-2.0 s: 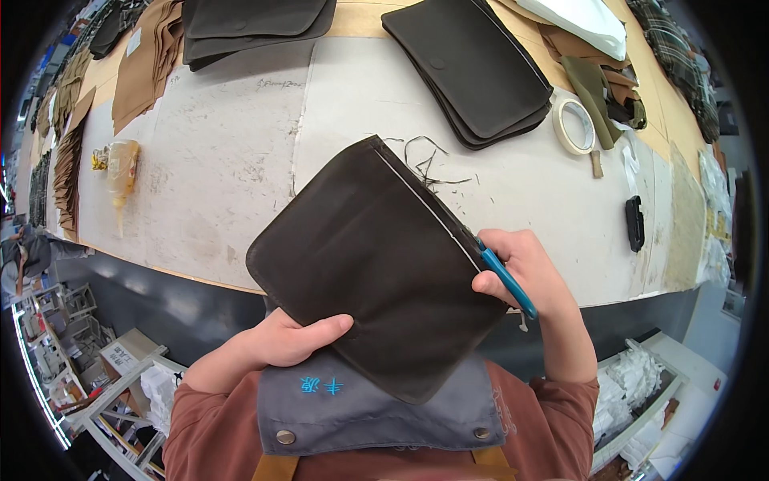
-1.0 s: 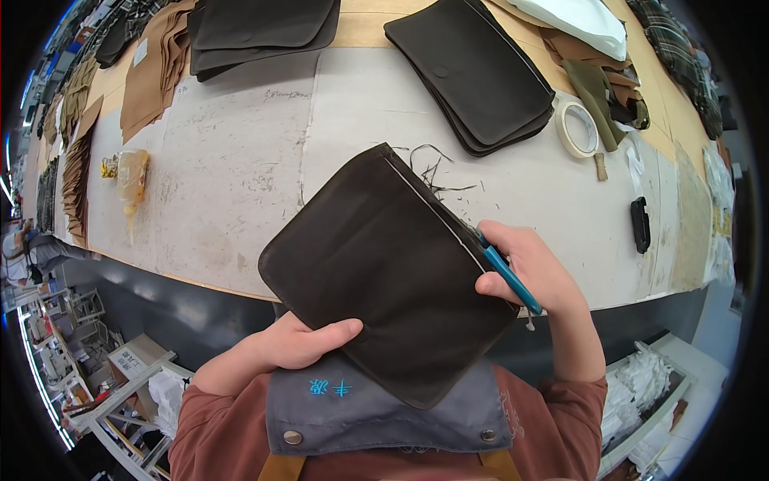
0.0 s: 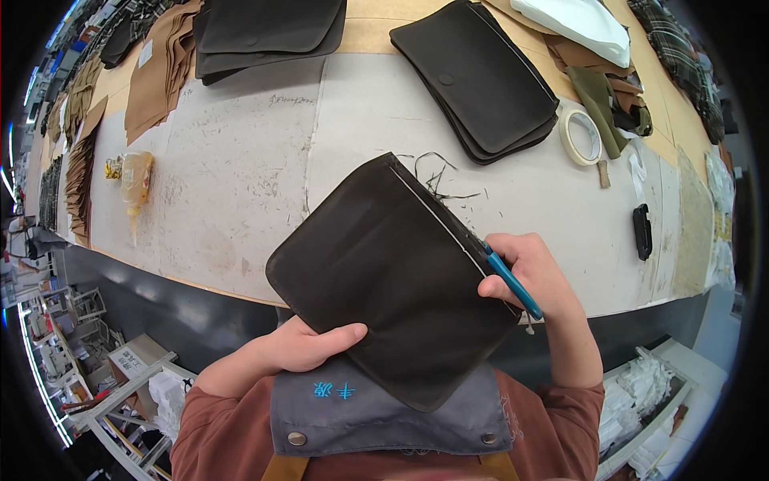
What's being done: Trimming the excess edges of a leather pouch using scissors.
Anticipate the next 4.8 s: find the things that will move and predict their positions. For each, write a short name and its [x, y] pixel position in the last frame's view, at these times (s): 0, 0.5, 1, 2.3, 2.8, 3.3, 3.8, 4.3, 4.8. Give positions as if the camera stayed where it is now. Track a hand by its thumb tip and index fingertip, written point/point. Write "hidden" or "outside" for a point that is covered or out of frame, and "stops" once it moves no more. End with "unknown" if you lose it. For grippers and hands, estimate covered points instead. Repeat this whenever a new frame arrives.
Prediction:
dark brown leather pouch: [393, 280] [394, 282] [394, 281] [385, 279] [359, 277] [332, 287] [301, 289] [306, 291] [315, 291]
teal-handled scissors: [488, 251] [493, 246] [478, 240] [486, 220] [515, 243] [457, 250] [472, 250] [478, 295] [461, 295]
left hand: [360, 325]/[380, 308] [363, 327]/[381, 309] [364, 324]/[382, 306] [341, 320]/[357, 303] [311, 318]/[319, 275] [296, 326]/[301, 284] [276, 334]/[276, 289] [271, 340]/[271, 294] [282, 343]/[290, 303]
right hand: [468, 295]/[502, 272] [473, 283]/[502, 263] [456, 282]/[492, 259] [469, 252]/[494, 252] [473, 294]/[497, 273] [431, 277]/[441, 254] [432, 275]/[448, 262] [455, 345]/[480, 297] [445, 343]/[475, 302]

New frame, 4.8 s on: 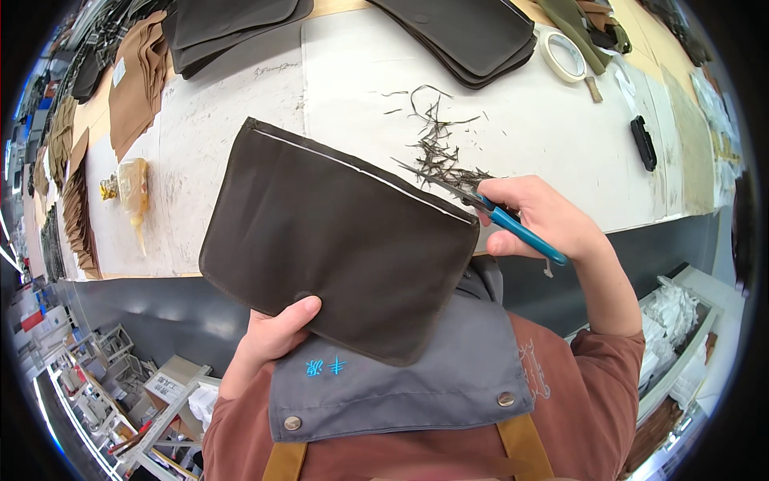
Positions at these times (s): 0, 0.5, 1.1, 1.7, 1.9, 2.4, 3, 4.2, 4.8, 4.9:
dark brown leather pouch: [338, 240] [338, 236] [340, 233] [342, 231] [343, 231] [341, 233] [346, 232] [346, 229] [323, 244] [323, 248]
teal-handled scissors: [488, 209] [476, 195] [484, 205] [484, 202] [486, 195] [509, 212] [511, 214] [519, 215] [478, 136] [478, 141]
right hand: [485, 256]/[501, 220] [461, 235]/[500, 207] [472, 248]/[512, 218] [472, 246]/[512, 217] [472, 241]/[510, 218] [500, 256]/[526, 217] [510, 260]/[538, 218] [512, 266]/[543, 221] [440, 198]/[468, 172] [438, 205]/[466, 179]

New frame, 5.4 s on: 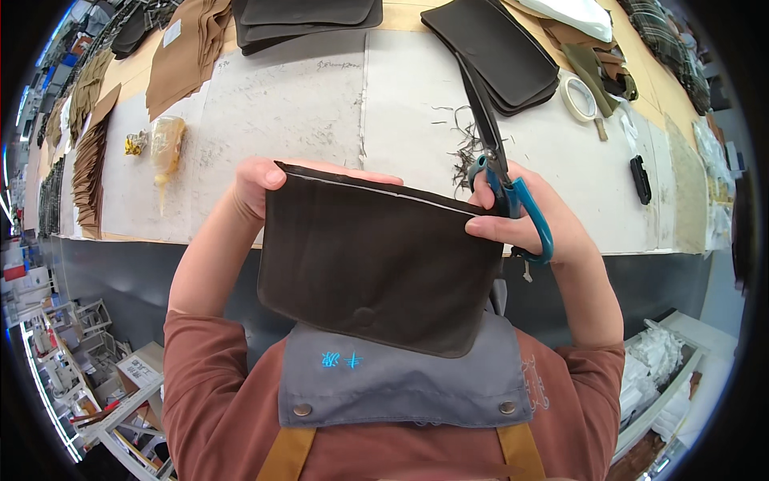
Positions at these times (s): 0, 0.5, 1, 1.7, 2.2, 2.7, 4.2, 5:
dark brown leather pouch: [376, 259] [380, 264] [388, 261] [391, 251] [392, 250] [395, 245] [395, 245] [402, 239]
teal-handled scissors: [502, 180] [496, 201] [508, 206] [513, 202] [514, 202] [518, 194] [495, 191] [502, 188]
left hand: [274, 171]/[383, 185] [309, 169]/[341, 180] [320, 165]/[346, 179] [326, 156]/[348, 171] [329, 157]/[350, 169] [338, 150]/[372, 167] [370, 159]/[394, 170] [378, 174]/[405, 167]
right hand: [470, 229]/[492, 209] [495, 263]/[506, 201] [510, 255]/[525, 210] [518, 256]/[533, 203] [520, 255]/[538, 203] [520, 245]/[537, 204] [500, 240]/[513, 191] [505, 243]/[528, 190]

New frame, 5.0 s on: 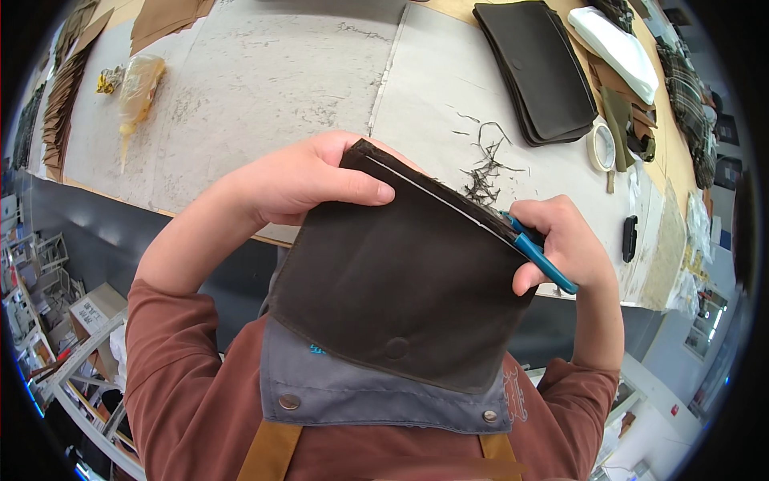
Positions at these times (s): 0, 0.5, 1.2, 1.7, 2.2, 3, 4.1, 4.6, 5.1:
dark brown leather pouch: [400, 274] [408, 278] [411, 278] [410, 275] [413, 277] [414, 277] [369, 261] [342, 216] [344, 197]
teal-handled scissors: [515, 234] [518, 221] [508, 219] [508, 221] [501, 214] [494, 213] [557, 207] [560, 216] [558, 214]
left hand: [391, 195]/[419, 186] [399, 191]/[421, 186] [409, 187]/[427, 191] [413, 186]/[428, 191] [418, 186]/[429, 192] [417, 190]/[432, 193] [284, 146]/[328, 159] [273, 118]/[314, 132] [314, 128]/[326, 120]
right hand: [506, 299]/[538, 241] [507, 285]/[526, 224] [498, 282]/[522, 227] [496, 285]/[526, 228] [484, 281]/[525, 219] [476, 276]/[520, 222] [539, 219]/[558, 224] [556, 232]/[567, 234] [461, 163]/[467, 148]

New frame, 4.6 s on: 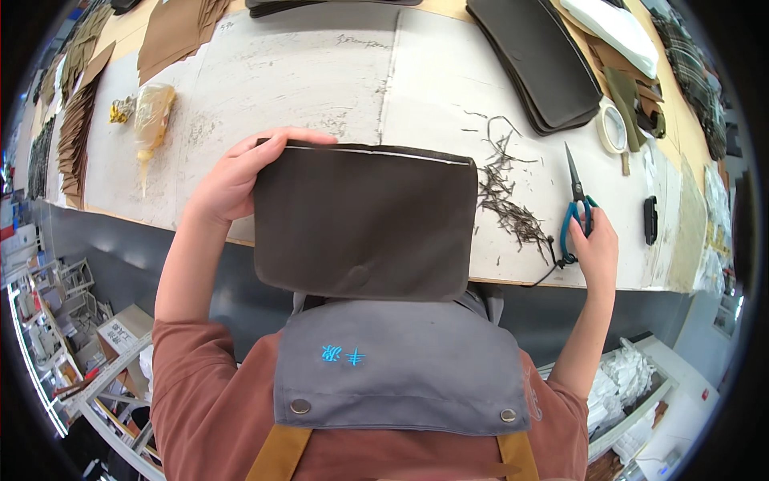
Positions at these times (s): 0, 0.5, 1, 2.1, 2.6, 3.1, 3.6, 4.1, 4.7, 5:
left hand: [288, 132]/[329, 142] [328, 139]/[339, 131] [357, 151]/[374, 140] [297, 170]/[321, 144] [282, 171]/[305, 145] [345, 152]/[350, 133] [399, 161]/[419, 148] [389, 175]/[413, 151] [278, 176]/[301, 145] [280, 184]/[301, 153]
right hand: [576, 221]/[587, 222] [474, 160]/[479, 145] [415, 156]/[406, 145] [369, 171]/[350, 149] [370, 172]/[353, 149] [460, 160]/[458, 142] [463, 166]/[455, 151] [469, 184]/[449, 153] [473, 179]/[449, 150] [473, 176]/[450, 150]

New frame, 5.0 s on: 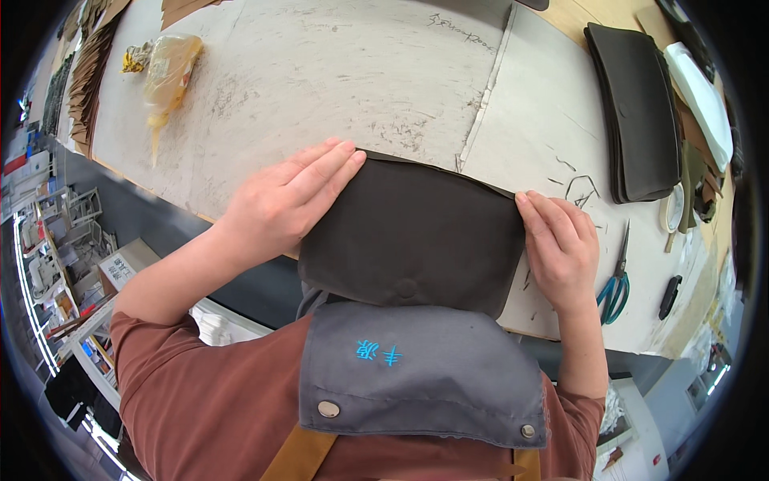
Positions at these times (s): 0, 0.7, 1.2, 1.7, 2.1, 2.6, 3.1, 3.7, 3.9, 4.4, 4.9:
dark brown leather pouch: [413, 232] [415, 240] [416, 238] [437, 216] outside stops
teal-handled scissors: [620, 273] [620, 273] [620, 273] [620, 273] [620, 273] [620, 273] [620, 273] [620, 273] [620, 273] [634, 283] [649, 302]
pile of thin leather trimmings: [579, 192] [579, 192] [579, 192] [579, 192] [579, 192] [579, 192] [579, 192] [559, 255] [568, 273] stops
left hand: [322, 191]/[355, 160] [409, 191]/[436, 174] [416, 187]/[438, 166] [377, 159]/[392, 128] [357, 119]/[385, 83] [439, 158]/[453, 153] [450, 255]/[469, 180] [568, 221]/[599, 210] [615, 160]/[640, 142] [571, 246]/[608, 219] [618, 175]/[641, 162]
right hand: [538, 228]/[527, 198] [514, 218]/[503, 193] [515, 223]/[503, 193] [523, 243]/[523, 214] [590, 11]/[574, 8] [551, 264]/[553, 251] [545, 288]/[550, 282] [565, 299]/[575, 296] [571, 300]/[584, 297] [610, 290]/[632, 274] [615, 258]/[636, 240]

